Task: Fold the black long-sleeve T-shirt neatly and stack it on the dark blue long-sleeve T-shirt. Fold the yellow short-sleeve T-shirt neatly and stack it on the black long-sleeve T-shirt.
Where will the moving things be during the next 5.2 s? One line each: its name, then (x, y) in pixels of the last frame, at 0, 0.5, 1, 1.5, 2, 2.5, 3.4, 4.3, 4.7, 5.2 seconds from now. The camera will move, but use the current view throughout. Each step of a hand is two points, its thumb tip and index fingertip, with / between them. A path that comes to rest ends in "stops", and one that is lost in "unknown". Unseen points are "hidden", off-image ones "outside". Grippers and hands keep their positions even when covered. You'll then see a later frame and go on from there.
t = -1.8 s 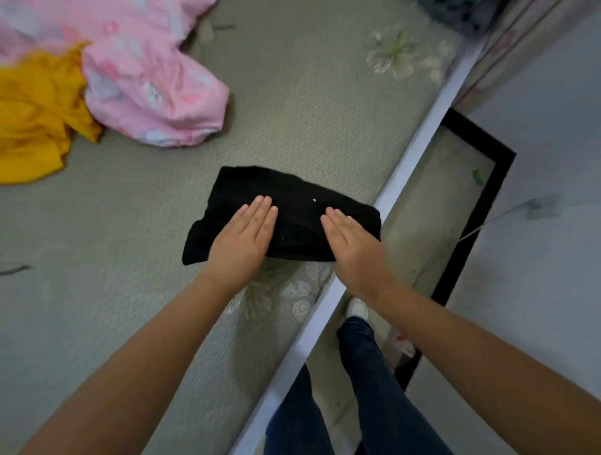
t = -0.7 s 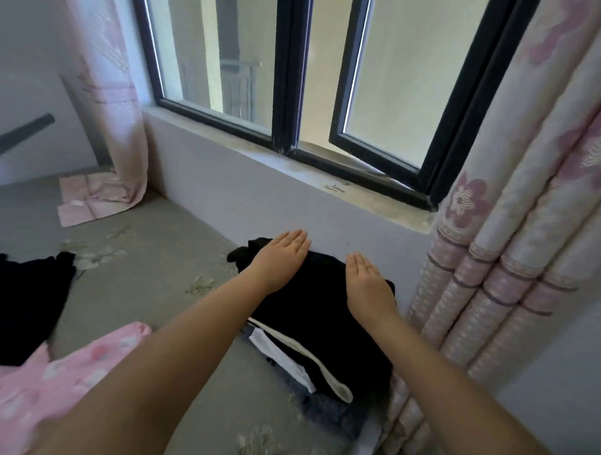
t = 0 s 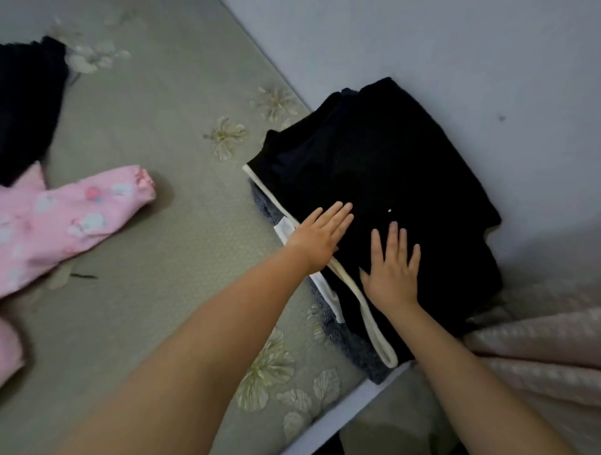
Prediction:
yellow short-sleeve T-shirt: outside outside outside outside outside outside outside (5, 430) (6, 432) (21, 451)
left hand: (338, 240)/(351, 207) (148, 336)/(132, 299) outside outside outside outside outside outside outside outside
right hand: (357, 269)/(376, 228) (191, 324)/(183, 290) outside outside outside outside (224, 443)/(232, 432) (138, 385)/(143, 359) (96, 399)/(100, 384) (182, 365)/(179, 371)

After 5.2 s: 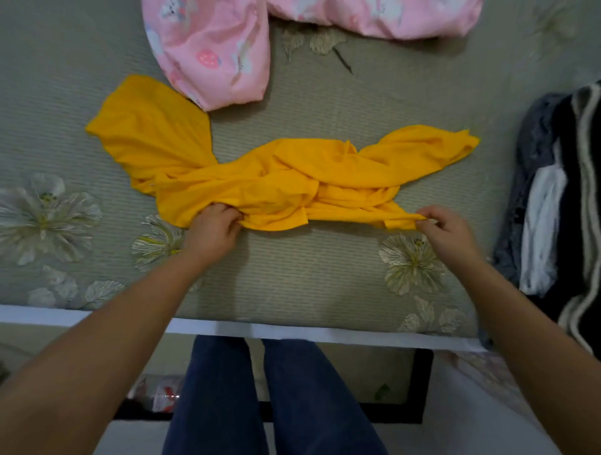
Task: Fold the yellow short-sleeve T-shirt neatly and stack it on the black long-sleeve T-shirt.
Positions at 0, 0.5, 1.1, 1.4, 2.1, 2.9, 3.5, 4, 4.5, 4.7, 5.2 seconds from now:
yellow short-sleeve T-shirt: (272, 178) (274, 140) (295, 164) (307, 226) (287, 248) (287, 263) (322, 232) (323, 231) (363, 129) outside hidden
left hand: (237, 218)/(238, 215) (127, 123)/(133, 119) (222, 200)/(222, 190) (188, 236)/(178, 240) (121, 210)/(129, 234) (165, 297)/(166, 272) (227, 225)/(207, 202) (219, 192)/(217, 195) outside unknown
right hand: (416, 221)/(408, 223) (470, 170)/(478, 167) (450, 231)/(443, 237) (402, 291)/(404, 289) (335, 186)/(345, 192) (284, 241)/(294, 245) (396, 218)/(403, 200) (343, 132)/(340, 122) outside unknown

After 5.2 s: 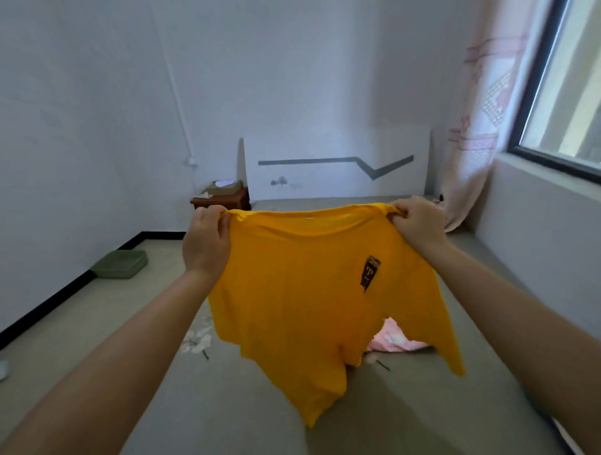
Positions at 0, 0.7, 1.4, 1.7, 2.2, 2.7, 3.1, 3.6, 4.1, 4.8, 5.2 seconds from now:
yellow short-sleeve T-shirt: (315, 296) outside (154, 412) (171, 418) (205, 390) (214, 422) (214, 422) (207, 405) (215, 415) (207, 403) (215, 415)
left hand: (220, 210)/(221, 210) outside (98, 324)/(96, 328) (120, 342)/(115, 352) (182, 320)/(178, 315) (196, 365)/(194, 359) (151, 366)/(149, 364) (124, 380)/(125, 382) (116, 404)/(107, 408) (106, 380)/(94, 383) (125, 381)/(123, 383)
right hand: (389, 206)/(386, 214) (217, 229)/(243, 250) (212, 322)/(224, 322) (231, 342)/(239, 342) (252, 315)/(257, 308) (224, 354)/(234, 347) (222, 353)/(231, 343) (173, 384)/(181, 379) stops

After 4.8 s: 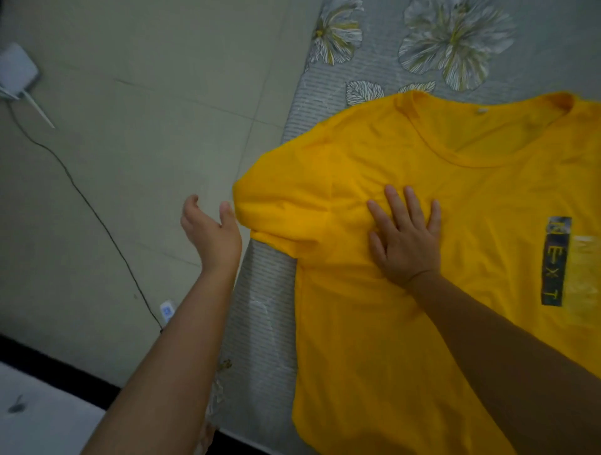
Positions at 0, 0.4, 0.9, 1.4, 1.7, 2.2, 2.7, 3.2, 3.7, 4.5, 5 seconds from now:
yellow short-sleeve T-shirt: (446, 286) (444, 289) (455, 291) (451, 296) (450, 289) (420, 298) (415, 286) (432, 292) (416, 288) (465, 297) (491, 306)
left hand: (221, 202)/(197, 197) (257, 198)/(249, 193) (387, 261)/(393, 216) (315, 264)/(313, 248) (298, 265)/(300, 257) (312, 262)/(318, 259) (310, 255)/(312, 242) (347, 287)/(330, 271) (484, 239)/(483, 194) (490, 261)/(457, 221) (485, 238)/(464, 211)
right hand: (369, 232)/(371, 208) (368, 233)/(368, 209) (463, 216)/(457, 192) (402, 195)/(408, 168) (425, 223)/(420, 197) (327, 121)/(317, 112) (354, 159)/(358, 129) (416, 217)/(419, 191) outside outside (573, 296)/(568, 261)

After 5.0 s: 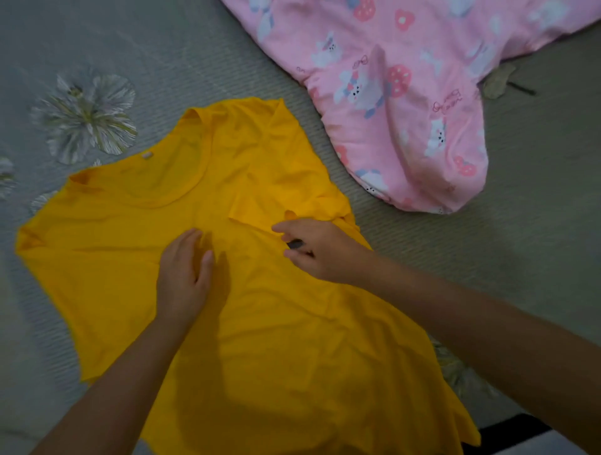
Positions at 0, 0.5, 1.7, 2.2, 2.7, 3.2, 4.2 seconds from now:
yellow short-sleeve T-shirt: (254, 300) (262, 294) (261, 288) (263, 279) (268, 281) (256, 291) (270, 353)
left hand: (212, 253)/(199, 235) (238, 182)/(229, 186) (273, 140)/(255, 133) (274, 109)/(277, 110) (276, 97)/(259, 64) (299, 334)/(276, 312) outside/(336, 435)
right hand: (286, 256)/(276, 228) (343, 224)/(332, 215) (331, 212)/(341, 203) (341, 214)/(346, 203) (345, 215)/(350, 190) (325, 238)/(322, 207) (460, 443)/(450, 414)

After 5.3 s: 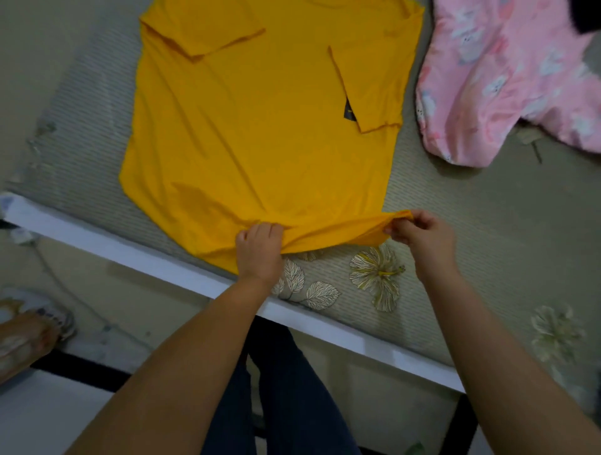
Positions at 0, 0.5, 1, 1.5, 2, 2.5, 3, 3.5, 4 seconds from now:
yellow short-sleeve T-shirt: (268, 117) (271, 101) (258, 145) (229, 170) (263, 100) (274, 106) (275, 100) (283, 106) (281, 103)
left hand: (269, 247)/(276, 230) (133, 236)/(150, 209) (98, 266)/(123, 256) (31, 169)/(50, 162) outside outside (196, 2)/outside (112, 114)/(102, 118) (62, 112)/(77, 128)
right hand: (395, 222)/(391, 218) (400, 262)/(402, 268) (385, 345)/(373, 322) (371, 286)/(362, 291) (433, 103)/(432, 110) (421, 81)/(415, 99) (348, 82)/(369, 82) (247, 142)/(267, 145) (233, 156)/(250, 155)

